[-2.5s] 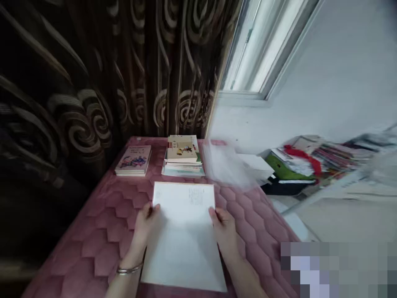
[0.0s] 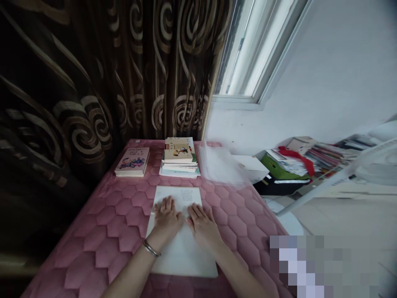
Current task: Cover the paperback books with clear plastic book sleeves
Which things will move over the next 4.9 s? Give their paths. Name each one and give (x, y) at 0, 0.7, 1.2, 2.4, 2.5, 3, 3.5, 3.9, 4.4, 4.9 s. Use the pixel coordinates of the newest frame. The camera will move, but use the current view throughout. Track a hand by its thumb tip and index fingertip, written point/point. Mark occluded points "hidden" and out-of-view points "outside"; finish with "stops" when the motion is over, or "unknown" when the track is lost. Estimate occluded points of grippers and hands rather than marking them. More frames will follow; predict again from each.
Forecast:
left hand: (178, 212)/(174, 200) (178, 200)/(176, 187) (173, 197)/(172, 187) (170, 199)/(169, 189) (184, 203)/(186, 195) (202, 206)/(203, 205) (202, 221)/(206, 214) stops
right hand: (188, 218)/(188, 208) (184, 207)/(184, 197) (181, 194)/(187, 187) (202, 193)/(194, 190) (203, 193)/(194, 189) (204, 192)/(194, 188) (201, 201)/(195, 189) (199, 204)/(195, 187) (197, 189)/(197, 184) (195, 199)/(187, 201)

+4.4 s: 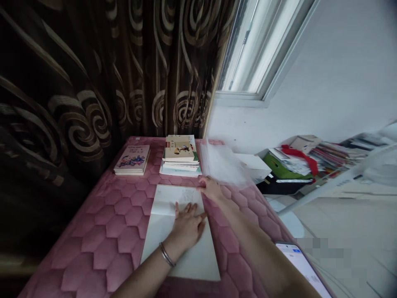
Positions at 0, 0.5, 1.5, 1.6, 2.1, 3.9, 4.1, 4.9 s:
left hand: (204, 222)/(208, 214) (204, 223)/(206, 217) (160, 220)/(161, 208) (160, 220)/(161, 208) (159, 220)/(161, 207) (159, 188)/(155, 187) (159, 186)/(155, 185) (159, 206)/(158, 199)
right hand: (198, 188)/(198, 183) (196, 199)/(188, 201) (154, 198)/(164, 197) (155, 195)/(164, 193) (157, 184)/(164, 185) (202, 194)/(201, 191) (202, 192)/(201, 190) unknown

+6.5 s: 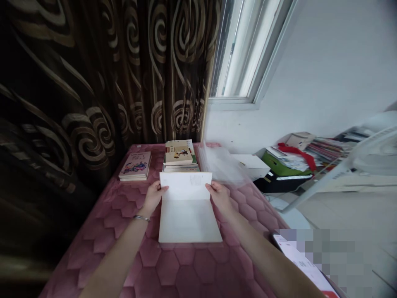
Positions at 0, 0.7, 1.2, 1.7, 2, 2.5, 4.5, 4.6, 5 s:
tan paperback book: (188, 209) (190, 212) (190, 223) (189, 223) (189, 223) (188, 223) (187, 209) (186, 210) (186, 217)
clear plastic book sleeve: (188, 214) (190, 217) (190, 228) (189, 229) (189, 228) (188, 228) (188, 208) (187, 208) (186, 213)
left hand: (170, 188)/(167, 184) (165, 190)/(164, 192) (153, 225)/(169, 220) (180, 241)/(186, 223) (184, 244)/(192, 223) (172, 248)/(178, 225) (177, 214)/(176, 213) (183, 220)/(180, 221) (190, 233)/(191, 231)

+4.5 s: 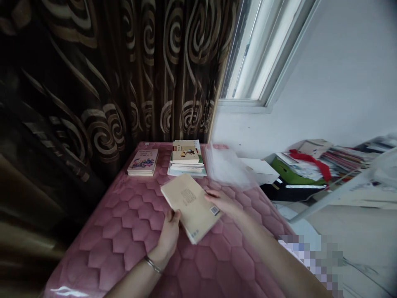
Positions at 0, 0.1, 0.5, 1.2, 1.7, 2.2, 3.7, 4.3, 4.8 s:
tan paperback book: (191, 206) (190, 207) (190, 214) stops
clear plastic book sleeve: (192, 204) (191, 204) (190, 210) (188, 208) (189, 209) (189, 209) (191, 192) (188, 184) (190, 189)
left hand: (181, 209)/(180, 209) (186, 215)/(184, 216) (193, 229)/(194, 227) (184, 238)/(192, 229) (166, 233)/(179, 227) (162, 229)/(171, 228) (168, 181)/(168, 177) (170, 182)/(171, 182) (169, 183)/(171, 182)

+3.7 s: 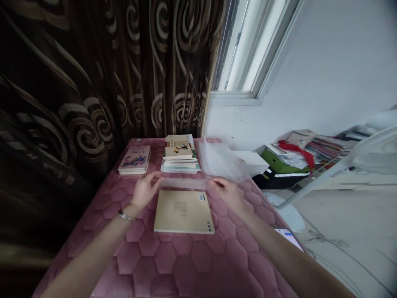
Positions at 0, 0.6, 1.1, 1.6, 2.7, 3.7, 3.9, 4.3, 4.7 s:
clear plastic book sleeve: (184, 190) (181, 181) (183, 186) (182, 188) (184, 181) (183, 179) (183, 179) stops
right hand: (211, 182)/(209, 184) (198, 161)/(199, 164) (205, 177)/(204, 178) (208, 236)/(199, 229) (210, 190)/(207, 189) (170, 205)/(166, 191) (171, 204)/(166, 192) (173, 201)/(167, 190) (172, 201)/(168, 190)

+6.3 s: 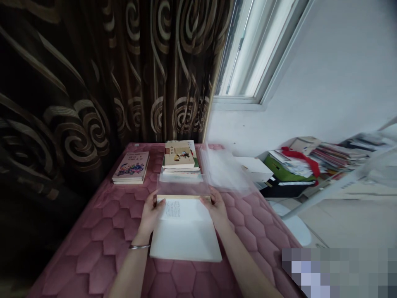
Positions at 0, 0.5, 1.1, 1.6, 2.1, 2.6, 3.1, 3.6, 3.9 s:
left hand: (166, 200)/(160, 191) (166, 200)/(161, 193) (164, 199)/(160, 192) (165, 199)/(160, 194) (165, 199)/(162, 197) (164, 199)/(162, 196) (163, 198)/(158, 196) (159, 198)/(158, 204) (159, 199)/(157, 205)

